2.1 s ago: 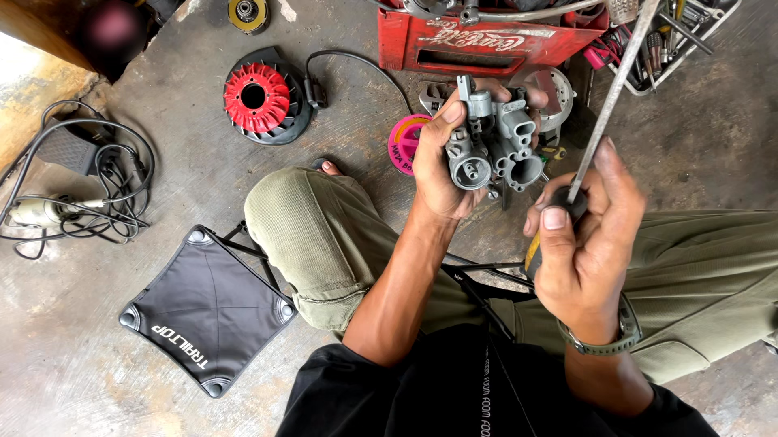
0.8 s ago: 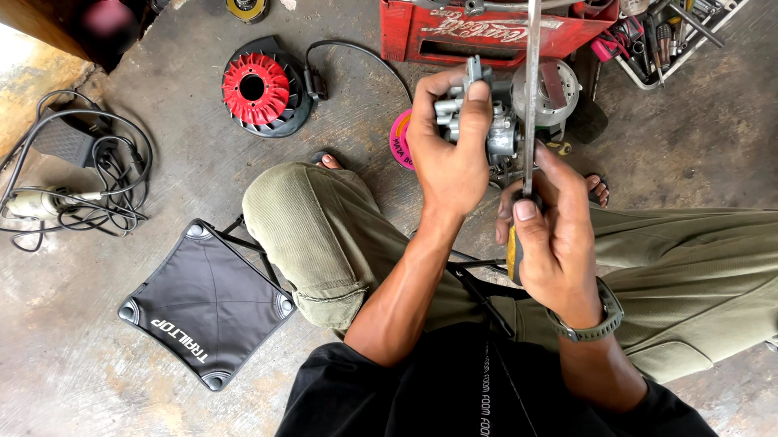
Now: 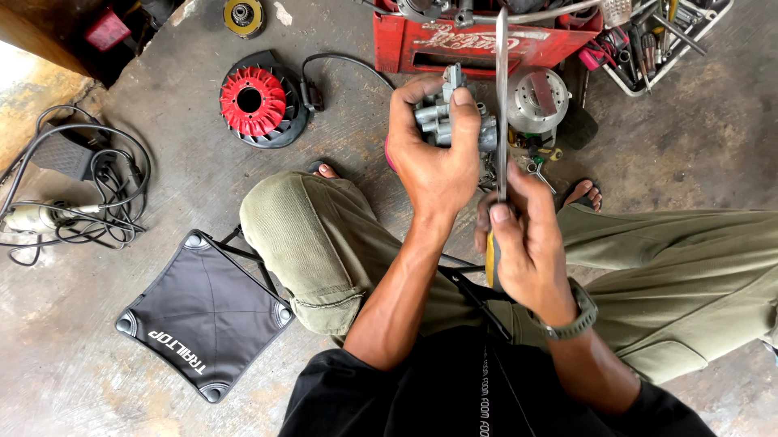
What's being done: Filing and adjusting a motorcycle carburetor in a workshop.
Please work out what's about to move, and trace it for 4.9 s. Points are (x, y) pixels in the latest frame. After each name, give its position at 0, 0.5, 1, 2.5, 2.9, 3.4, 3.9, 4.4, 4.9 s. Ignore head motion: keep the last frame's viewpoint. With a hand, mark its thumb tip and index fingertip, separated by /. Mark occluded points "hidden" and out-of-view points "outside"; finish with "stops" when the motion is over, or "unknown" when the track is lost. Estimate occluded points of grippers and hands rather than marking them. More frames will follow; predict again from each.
flat metal file with yellow-black handle: (502, 148) (500, 151) (504, 144) (500, 161) (508, 139) (501, 161) (506, 143) (504, 167) (501, 149)
left hand: (461, 96)/(443, 89) (457, 100)/(439, 92) (462, 102)/(442, 93) (447, 104)/(440, 91) (453, 100)/(447, 93) (452, 105)/(445, 92) stops
right hand: (500, 213)/(503, 173) (504, 215)/(502, 171) (504, 208)/(504, 163) (498, 228)/(503, 183) (500, 211)/(513, 160) (500, 227)/(506, 183) (506, 213)/(515, 166) (500, 232)/(506, 187) (503, 218)/(508, 171)

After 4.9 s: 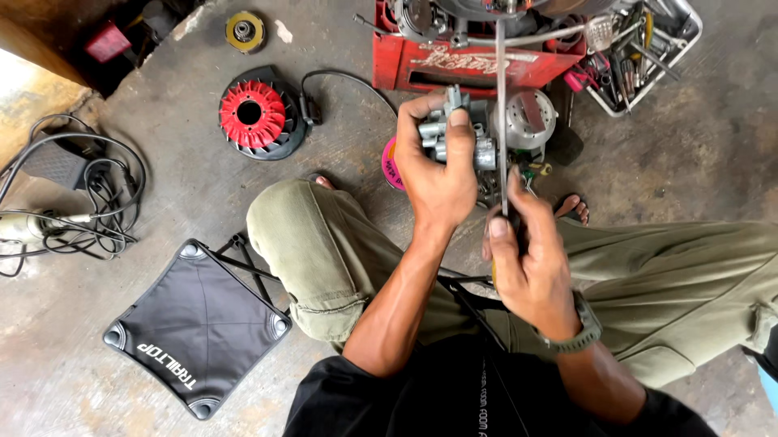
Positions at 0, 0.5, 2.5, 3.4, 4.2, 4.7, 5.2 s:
grey metal carburetor: (458, 135) (464, 134) (461, 133) (473, 135) (504, 149) (510, 158) (513, 170)
flat metal file with yellow-black handle: (502, 158) (508, 160) (500, 157) (546, 136) (590, 113) (610, 141) (620, 135)
left hand: (460, 119)/(451, 106) (465, 117)/(458, 105) (455, 115)/(447, 106) (451, 117)/(455, 107) (477, 130)/(505, 116) (482, 142)/(510, 124) (486, 155)/(521, 142)
right hand: (504, 223)/(509, 179) (505, 224)/(514, 178) (500, 232)/(506, 192) (543, 210)/(557, 161) (507, 183)/(615, 84) (524, 213)/(627, 127) (533, 215)/(625, 140)

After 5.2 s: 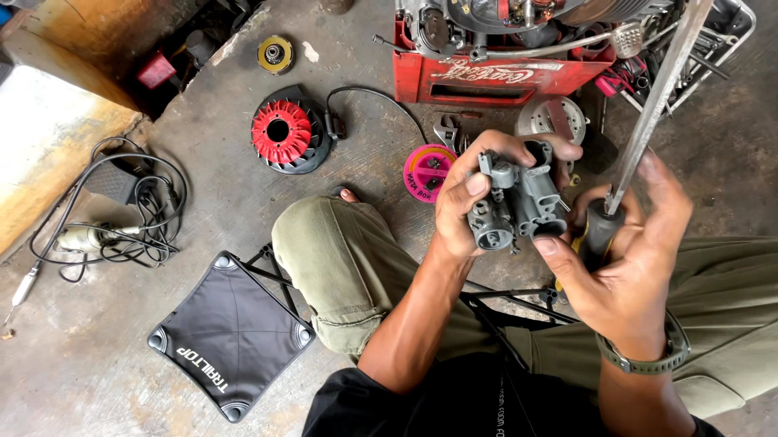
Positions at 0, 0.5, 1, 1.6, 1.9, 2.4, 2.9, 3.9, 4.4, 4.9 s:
grey metal carburetor: (517, 197) (515, 196) (511, 199) (460, 159) (451, 164) (456, 162) (451, 160) (438, 156) (430, 156) (431, 156)
flat metal file with yellow-black handle: (632, 158) (625, 156) (620, 156) (571, 141) (541, 136) (555, 148) (542, 149) (523, 147) (530, 152) (539, 166)
left hand: (488, 183)/(525, 168) (481, 181)/(522, 167) (478, 178)/(523, 168) (423, 143)/(461, 127) (414, 146)/(450, 133) (420, 142)/(456, 127) (415, 138)/(450, 121) (399, 140)/(437, 121) (390, 142)/(426, 122) (388, 140)/(428, 121)
right hand: (543, 239)/(638, 164) (538, 241)/(630, 160) (536, 244)/(625, 163) (553, 198)/(586, 190) (542, 181)/(554, 178) (550, 183)/(571, 184) (561, 177)/(552, 180) (521, 186)/(529, 193) (543, 191)/(529, 189) (537, 201)/(554, 206)

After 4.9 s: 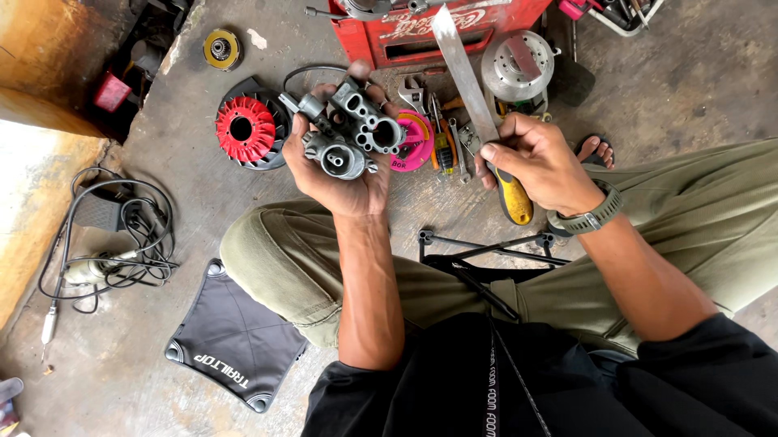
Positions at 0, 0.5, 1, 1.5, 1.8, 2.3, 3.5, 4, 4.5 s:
grey metal carburetor: (349, 130) (370, 123) (426, 132) (403, 129) (386, 127) (391, 131) (416, 126) (427, 128) (423, 127)
flat metal file with yellow-black handle: (480, 115) (485, 114) (492, 98) (499, 98) (500, 103) (520, 107) (548, 97) (540, 90) (528, 83)
left hand: (300, 123)/(335, 94) (329, 114)/(364, 88) (391, 113)/(420, 102) (370, 110)/(397, 99) (353, 111)/(379, 98) (358, 114)/(382, 101) (380, 111)/(408, 96) (390, 109)/(421, 93) (386, 107)/(419, 91)
right hand: (485, 152)/(503, 154) (493, 148)/(502, 147) (496, 129)/(490, 130) (501, 115)/(498, 124) (509, 131)/(505, 132) (526, 129)/(515, 136) (513, 137)/(522, 128) (518, 129)/(512, 114) (522, 129)/(543, 76)

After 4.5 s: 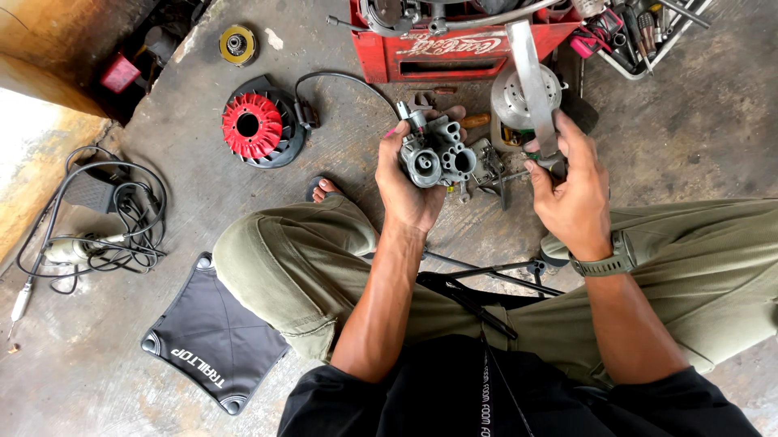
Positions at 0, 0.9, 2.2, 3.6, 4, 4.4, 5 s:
grey metal carburetor: (436, 149) (443, 162) (411, 147) (430, 154) (422, 154) (420, 149) (429, 152)
flat metal file with yellow-black handle: (542, 119) (551, 121) (455, 183) (445, 161) (445, 164) (445, 172) (441, 149)
left hand: (403, 126)/(437, 114) (403, 142)/(452, 110) (373, 128)/(410, 98) (400, 134)/(435, 109) (387, 138)/(422, 112) (380, 131)/(420, 108) (398, 126)/(426, 104)
right hand: (531, 161)/(557, 114) (529, 168)/(542, 123) (462, 233)/(462, 186) (454, 217)/(447, 177) (459, 223)/(453, 184) (457, 222)/(446, 179) (453, 205)/(445, 160)

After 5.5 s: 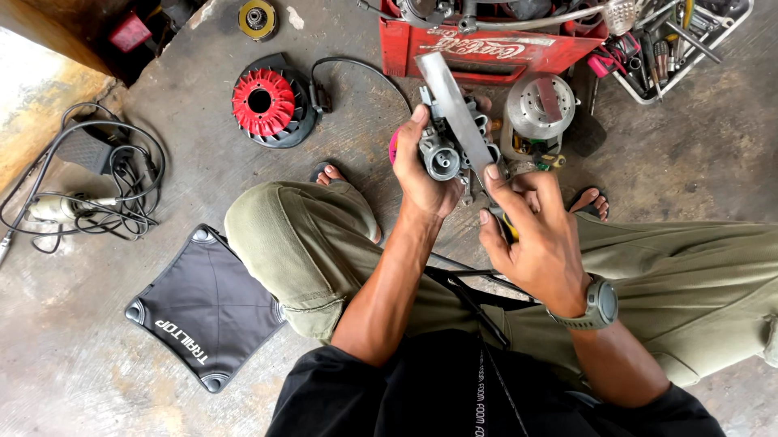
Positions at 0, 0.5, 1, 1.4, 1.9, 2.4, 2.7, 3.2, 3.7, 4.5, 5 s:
flat metal file with yellow-black handle: (479, 158) (484, 138) (482, 153) (488, 136) (481, 152) (486, 148) (486, 147) (490, 136) (484, 157) (490, 130) (483, 152)
left hand: (421, 109)/(466, 100) (434, 113)/(469, 103) (434, 108)/(464, 99) (435, 111)/(459, 95) (433, 115)/(456, 91) (429, 119)/(456, 94) (432, 119)/(459, 95) (430, 120)/(452, 94) (429, 116)/(453, 88) (426, 120)/(453, 98) (422, 118)/(458, 98)
right hand: (488, 211)/(485, 166) (493, 198)/(485, 150) (491, 201)/(487, 159) (494, 193)/(488, 152) (493, 201)/(487, 162) (493, 201)/(488, 164) (492, 200)/(487, 164) (496, 193)/(493, 154) (490, 203)/(486, 168) (494, 193)/(490, 160) (491, 202)/(487, 167)

